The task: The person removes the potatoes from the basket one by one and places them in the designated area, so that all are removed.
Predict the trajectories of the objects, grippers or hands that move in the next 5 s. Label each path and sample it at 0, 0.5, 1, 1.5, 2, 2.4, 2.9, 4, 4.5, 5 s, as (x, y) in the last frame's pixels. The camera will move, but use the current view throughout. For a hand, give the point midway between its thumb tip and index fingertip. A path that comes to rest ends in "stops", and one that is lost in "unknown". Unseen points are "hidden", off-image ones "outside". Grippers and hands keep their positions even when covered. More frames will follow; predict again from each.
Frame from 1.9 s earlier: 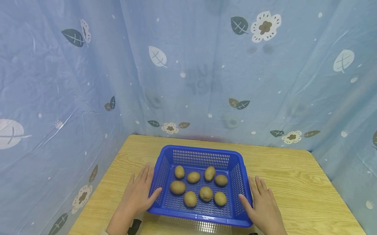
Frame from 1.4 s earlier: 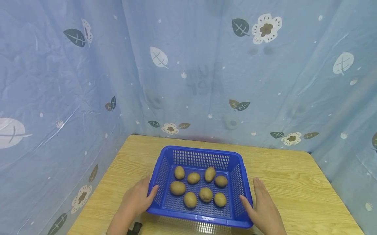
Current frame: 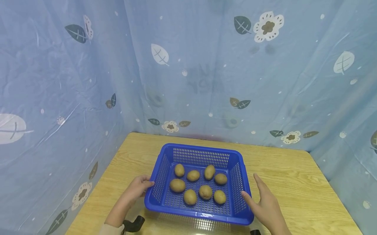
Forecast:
right hand: (250, 184) (249, 181) (248, 180) (245, 177) (242, 173) (238, 169) (232, 164) (226, 159) (225, 161) (224, 164)

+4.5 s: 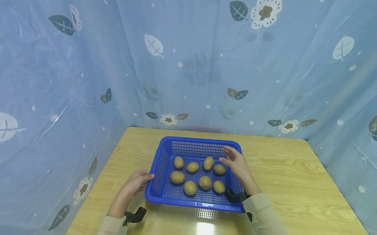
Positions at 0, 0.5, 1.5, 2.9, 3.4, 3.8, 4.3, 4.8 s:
right hand: (223, 153) (223, 155) (222, 161) (220, 168) stops

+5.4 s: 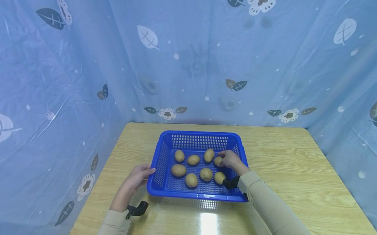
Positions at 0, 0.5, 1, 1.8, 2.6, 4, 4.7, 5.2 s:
potato: (219, 161) (219, 162) (218, 163) (218, 163) (218, 161) (218, 150) (220, 146) (225, 144)
right hand: (220, 161) (220, 162) (221, 163) (220, 164) (220, 162) (218, 149) (220, 144) (226, 142)

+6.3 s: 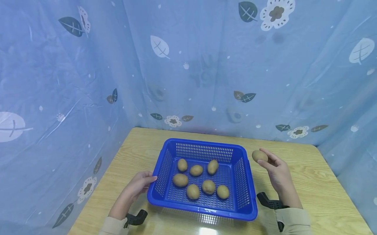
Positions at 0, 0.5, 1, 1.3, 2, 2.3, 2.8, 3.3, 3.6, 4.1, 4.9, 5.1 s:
potato: (260, 157) (267, 162) (266, 168) (263, 170) stops
right hand: (260, 155) (267, 160) (268, 166) (265, 168) (264, 169) (264, 169) (264, 169) (265, 170) (266, 170) (267, 170) (273, 170) (274, 170)

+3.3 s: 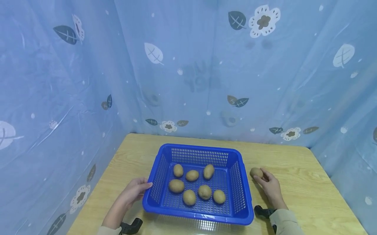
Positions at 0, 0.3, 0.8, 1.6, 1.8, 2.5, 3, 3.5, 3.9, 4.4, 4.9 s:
right hand: (261, 173) (261, 173) (263, 173) (268, 172) (269, 172) (271, 165) (264, 156) (254, 152) (243, 151) (229, 149) (218, 150)

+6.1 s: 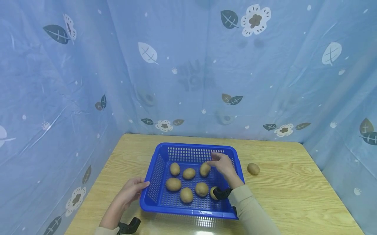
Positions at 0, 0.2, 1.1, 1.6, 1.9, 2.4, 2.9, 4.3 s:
right hand: (210, 158) (210, 160) (209, 165) (208, 166) (208, 167) (207, 167) (204, 168) (202, 170)

